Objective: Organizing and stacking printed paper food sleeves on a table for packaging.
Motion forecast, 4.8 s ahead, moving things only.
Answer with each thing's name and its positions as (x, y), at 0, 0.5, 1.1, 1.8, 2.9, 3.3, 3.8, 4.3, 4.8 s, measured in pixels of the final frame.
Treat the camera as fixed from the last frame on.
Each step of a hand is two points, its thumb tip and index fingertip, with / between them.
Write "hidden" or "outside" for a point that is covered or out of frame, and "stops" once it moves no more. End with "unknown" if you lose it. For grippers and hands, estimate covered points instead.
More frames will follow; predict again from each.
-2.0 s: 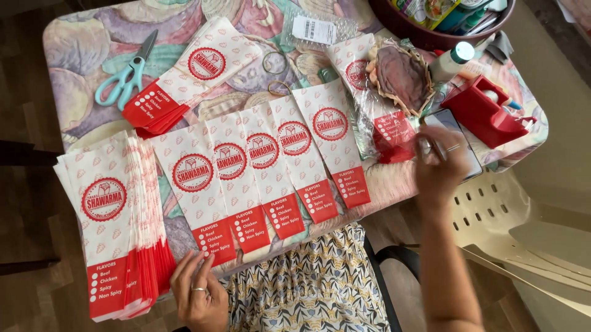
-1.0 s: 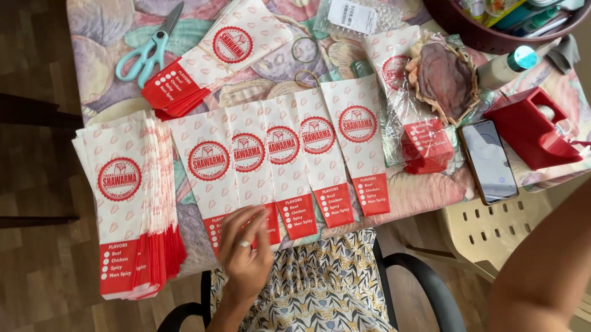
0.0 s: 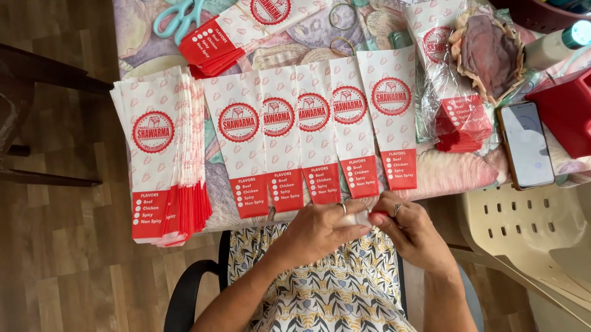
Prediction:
white glue bottle with red cap: (356, 219) (366, 232) (498, 203) (451, 194) (469, 201) (463, 198) (472, 197) (435, 193) (415, 196)
left hand: (362, 227)/(369, 210) (368, 217)/(381, 210) (399, 184)/(404, 176) (399, 185)/(396, 181) (398, 186)/(397, 177) (406, 190)/(395, 178) (386, 176)/(397, 173) (358, 193)/(363, 182) (356, 203)/(357, 184)
right hand: (374, 213)/(374, 228) (407, 220)/(383, 188) (506, 219)/(494, 190) (444, 201)/(472, 200) (465, 206)/(491, 211) (457, 205)/(480, 207) (466, 202)/(489, 203) (435, 201)/(457, 198) (406, 205)/(431, 194)

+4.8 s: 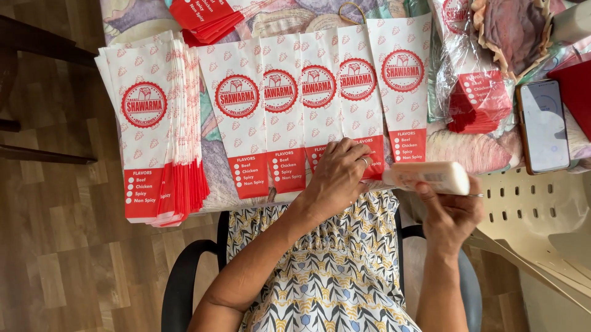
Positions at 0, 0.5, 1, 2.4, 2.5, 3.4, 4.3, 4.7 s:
white glue bottle with red cap: (428, 177) (414, 177) (455, 179) (367, 180) (367, 180) (325, 182) (327, 182) (346, 180)
left hand: (363, 184)/(365, 164) (363, 167)/(367, 160) (351, 162)/(358, 153) (318, 177)/(326, 171) (317, 176)/(325, 171) (283, 199)/(286, 180) (279, 184)/(289, 179) (257, 181)/(264, 174)
right hand: (417, 186)/(444, 175) (411, 189)/(436, 177) (454, 184)/(481, 176) (366, 189)/(388, 172) (366, 189)/(389, 174) (329, 189)/(344, 169) (332, 189)/(348, 170) (351, 188)/(375, 173)

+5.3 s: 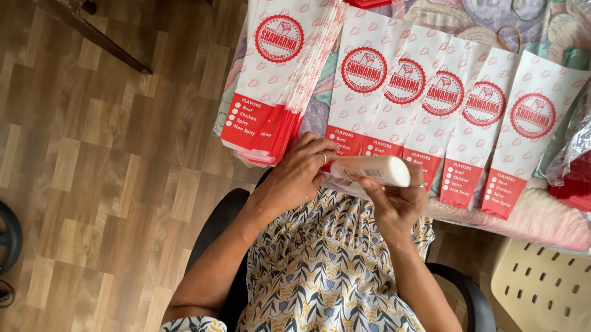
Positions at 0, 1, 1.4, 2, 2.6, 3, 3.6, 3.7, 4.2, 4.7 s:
white glue bottle with red cap: (369, 172) (412, 182) (568, 226) outside outside outside stops
red and white shawarma sleeve: (523, 136) (523, 136) (523, 136) (523, 136) (523, 136) (535, 141) (538, 150) (536, 150) (533, 150) (525, 149)
left hand: (322, 176)/(335, 161) (321, 165)/(337, 162) (355, 162)/(370, 156) (455, 210)/(477, 206) (479, 213)/(500, 205) (480, 215)/(499, 210) (481, 226)/(489, 221) (482, 227)/(488, 222) (483, 218)/(475, 220) (477, 211)/(479, 208)
right hand: (367, 182)/(388, 168) (410, 190)/(436, 177) (590, 221)/outside outside outside (520, 222)/(522, 214) (525, 229)/(520, 228) (528, 230)/(520, 228) (523, 221)/(524, 226) (518, 215)/(534, 219)

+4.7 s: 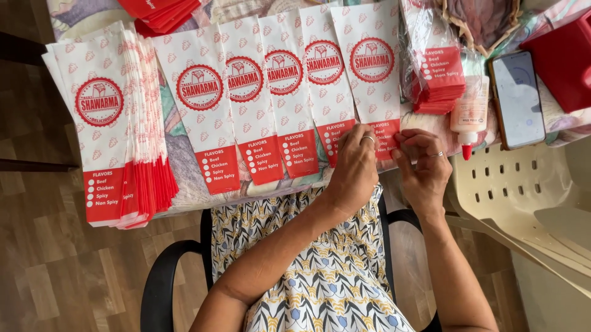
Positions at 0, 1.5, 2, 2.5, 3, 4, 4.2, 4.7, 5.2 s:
left hand: (377, 155)/(375, 152) (334, 172)/(338, 161) (335, 177)/(336, 172) (335, 163)/(332, 168) (339, 164)/(335, 161) (300, 183)/(299, 176) (300, 185)/(299, 179) (298, 172)/(293, 178) (290, 174)/(292, 174)
right hand: (393, 146)/(406, 143) (352, 165)/(350, 159) (355, 166)/(354, 166) (353, 158)/(363, 158) (357, 152)/(359, 150) (312, 177)/(309, 171) (312, 176)/(310, 173) (310, 167)/(315, 171) (311, 163)/(313, 161)

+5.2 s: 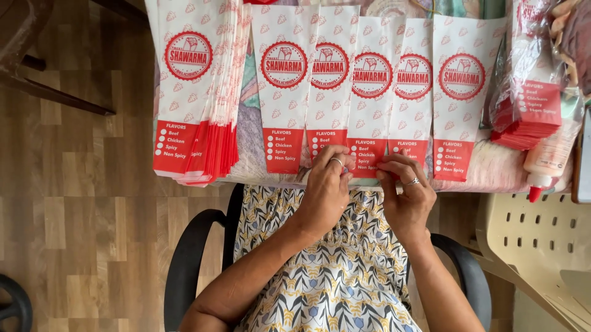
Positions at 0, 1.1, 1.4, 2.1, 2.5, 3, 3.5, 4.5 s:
left hand: (349, 174)/(351, 174) (316, 182)/(318, 175) (310, 183)/(314, 179) (315, 178)/(313, 171) (314, 169)/(310, 175) (307, 169)/(304, 168) (312, 167)/(308, 160) (270, 180)/(272, 172)
right hand: (378, 168)/(381, 167) (334, 179)/(331, 171) (335, 179)/(330, 180) (336, 175)/(332, 174) (329, 167)/(334, 171) (331, 163)/(335, 163) (331, 165)/(334, 162) (288, 178)/(284, 172)

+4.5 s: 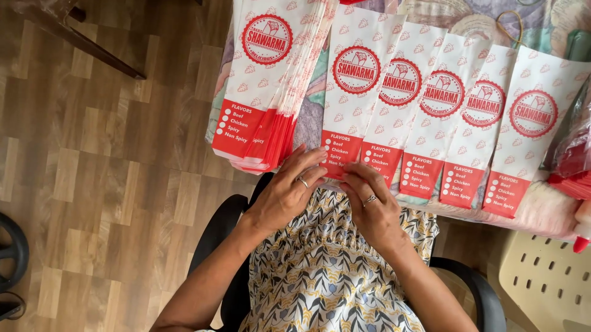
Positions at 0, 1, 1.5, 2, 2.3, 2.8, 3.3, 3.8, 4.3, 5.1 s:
red and white shawarma sleeve: (351, 92) (348, 95) (348, 93) (351, 91) (351, 91) (355, 90) (353, 93) (414, 114) (431, 126) (419, 91)
red and white shawarma sleeve: (393, 102) (393, 102) (393, 102) (393, 102) (393, 102) (393, 102) (393, 102) (380, 96) (391, 82) hidden
red and white shawarma sleeve: (435, 114) (435, 114) (435, 114) (435, 114) (435, 114) (435, 114) (435, 114) (460, 84) hidden hidden
red and white shawarma sleeve: (474, 124) (474, 124) (474, 124) (474, 124) (474, 124) (474, 124) (474, 124) (489, 62) hidden hidden
red and white shawarma sleeve: (524, 135) (524, 135) (524, 135) (524, 135) (524, 135) (524, 135) (515, 132) (485, 112) (480, 30) hidden
left hand: (323, 181)/(328, 173) (322, 169)/(322, 166) (329, 167)/(320, 154) (316, 166)/(322, 155) (317, 174)/(328, 167) (352, 167)/(351, 157) (388, 145)/(358, 99) (419, 144)/(383, 97) (458, 158)/(421, 111) (422, 133)/(396, 96)
right hand: (344, 182)/(343, 175) (340, 168)/(348, 168) (349, 171)/(349, 171) (353, 170)/(350, 170) (368, 180)/(368, 171) (528, 198)/(543, 191) (466, 184)/(507, 165) (468, 144)/(513, 127) (441, 155)/(461, 130) (451, 147)/(464, 114)

